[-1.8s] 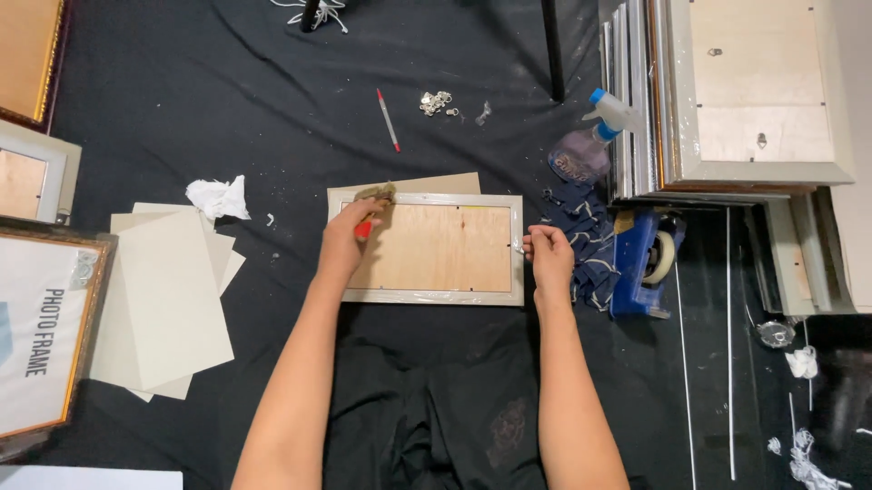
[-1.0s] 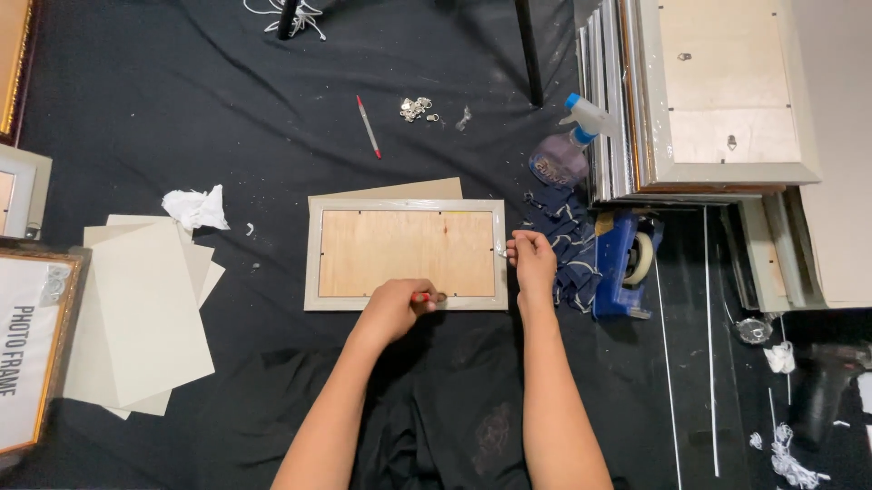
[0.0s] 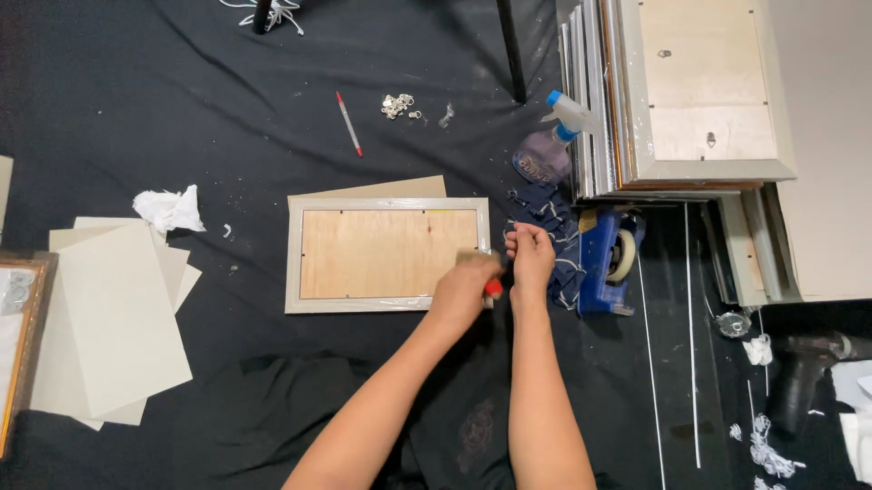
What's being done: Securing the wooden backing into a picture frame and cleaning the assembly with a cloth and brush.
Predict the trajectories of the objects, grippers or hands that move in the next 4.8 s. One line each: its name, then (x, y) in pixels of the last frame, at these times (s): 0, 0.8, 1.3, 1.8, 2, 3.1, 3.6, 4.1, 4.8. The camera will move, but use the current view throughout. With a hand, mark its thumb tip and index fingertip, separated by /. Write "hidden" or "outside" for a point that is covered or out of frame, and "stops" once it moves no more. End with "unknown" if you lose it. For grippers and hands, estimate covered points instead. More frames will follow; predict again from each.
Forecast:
paintbrush with red-tipped handle: (484, 274) (431, 288) (345, 264) (410, 257) (271, 259) (413, 195) (327, 212) (432, 200) (273, 247)
left hand: (486, 281)/(497, 279) (435, 297)/(435, 290) (352, 276)/(353, 267) (411, 255)/(405, 254) (274, 253)/(266, 257) (421, 190)/(411, 189) (330, 202)/(312, 204) (432, 197)/(427, 193) (273, 279)/(281, 261)
right hand: (522, 232)/(516, 227) (531, 227)/(527, 222) (529, 231)/(525, 225) (528, 231)/(524, 226) (523, 231)/(519, 226) (520, 229)/(515, 223) (516, 231)/(511, 226) (517, 231)/(511, 226) (534, 252)/(550, 232)

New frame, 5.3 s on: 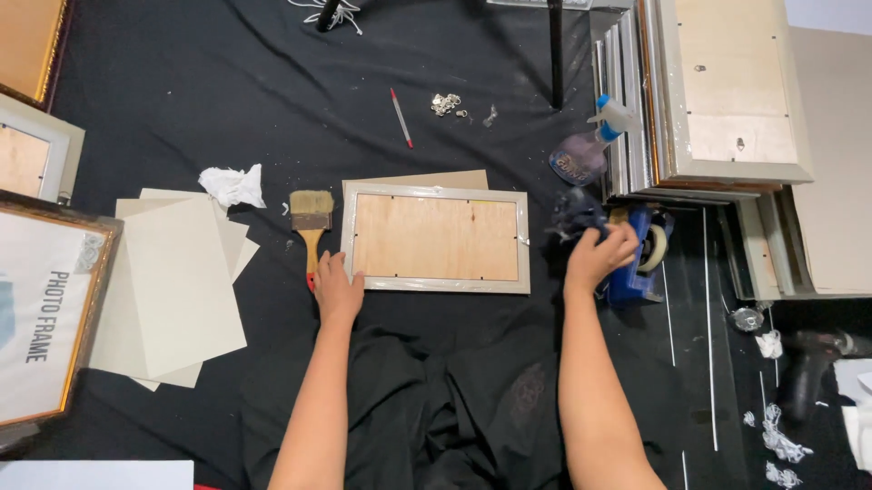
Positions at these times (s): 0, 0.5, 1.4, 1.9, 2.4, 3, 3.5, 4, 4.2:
dark blue cloth: (578, 218) (496, 221) (352, 219) (343, 228) (495, 192) (530, 255) (475, 278) (371, 265) (479, 240)
left hand: (361, 274)/(344, 255) (388, 298)/(340, 243) (384, 291)/(332, 246) (381, 286)/(342, 252) (392, 285)/(339, 239) (392, 287)/(339, 241) (386, 274)/(343, 245) (352, 255)/(339, 244) (386, 281)/(340, 239)
right hand: (593, 231)/(601, 231) (477, 238)/(494, 219) (371, 233)/(356, 210) (364, 252)/(345, 235) (507, 209)/(498, 186) (546, 259)/(542, 246) (459, 292)/(473, 275) (397, 268)/(392, 237) (478, 246)/(489, 233)

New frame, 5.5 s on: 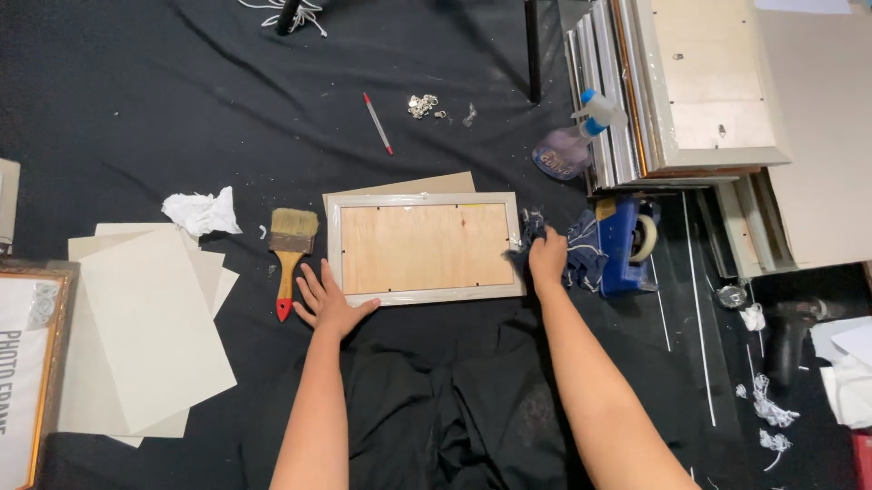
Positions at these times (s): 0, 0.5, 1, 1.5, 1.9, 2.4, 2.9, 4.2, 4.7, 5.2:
silver picture frame with wooden backing: (425, 249) (425, 262) (442, 240) (422, 262) (450, 263) (441, 266) (436, 274) (445, 267) (446, 266) (431, 264)
dark blue cloth: (531, 245) (519, 266) (516, 246) (534, 229) (402, 262) (493, 239) (502, 241) (563, 224) (529, 256) (531, 265)
left hand: (378, 299)/(321, 260) (323, 271)/(320, 278) (295, 251)/(325, 243) (305, 263)/(311, 249) (314, 234)/(329, 250) (314, 235)/(328, 256) (314, 242)/(324, 230) (313, 241)/(323, 236) (499, 237)/(477, 227) (485, 252)/(461, 241)
right hand: (535, 241)/(536, 226) (531, 226)/(540, 233) (537, 224)/(530, 222) (491, 229)/(508, 217) (339, 284)/(349, 249) (454, 234)/(470, 239) (474, 248)/(487, 231) (570, 227)/(569, 215) (556, 235)/(536, 235) (546, 247)/(528, 250)

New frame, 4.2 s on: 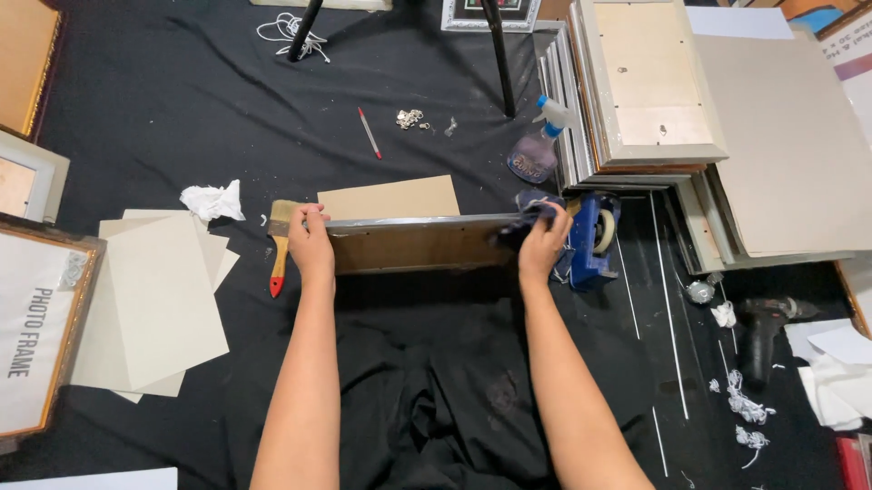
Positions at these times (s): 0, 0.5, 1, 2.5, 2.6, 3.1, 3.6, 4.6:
silver picture frame with wooden backing: (425, 244) (424, 238) (414, 240) (424, 244) (424, 246) (425, 246) (429, 225) (407, 245)
dark blue cloth: (534, 215) (515, 256) (508, 254) (512, 253) (500, 277) (501, 273) (526, 245) (478, 238)
left hand: (315, 209)/(324, 208) (469, 215)/(451, 208) (462, 234)/(441, 224) (473, 228)/(452, 222) (474, 229)/(453, 224) (473, 228)/(454, 224) (435, 190)/(416, 196) (335, 253)/(357, 264)
right hand: (539, 217)/(539, 208) (537, 235)/(523, 238) (520, 236)/(508, 243) (542, 232)/(526, 237) (533, 239)/(519, 250) (537, 237)/(526, 239) (554, 225)/(546, 217) (466, 235)/(478, 237)

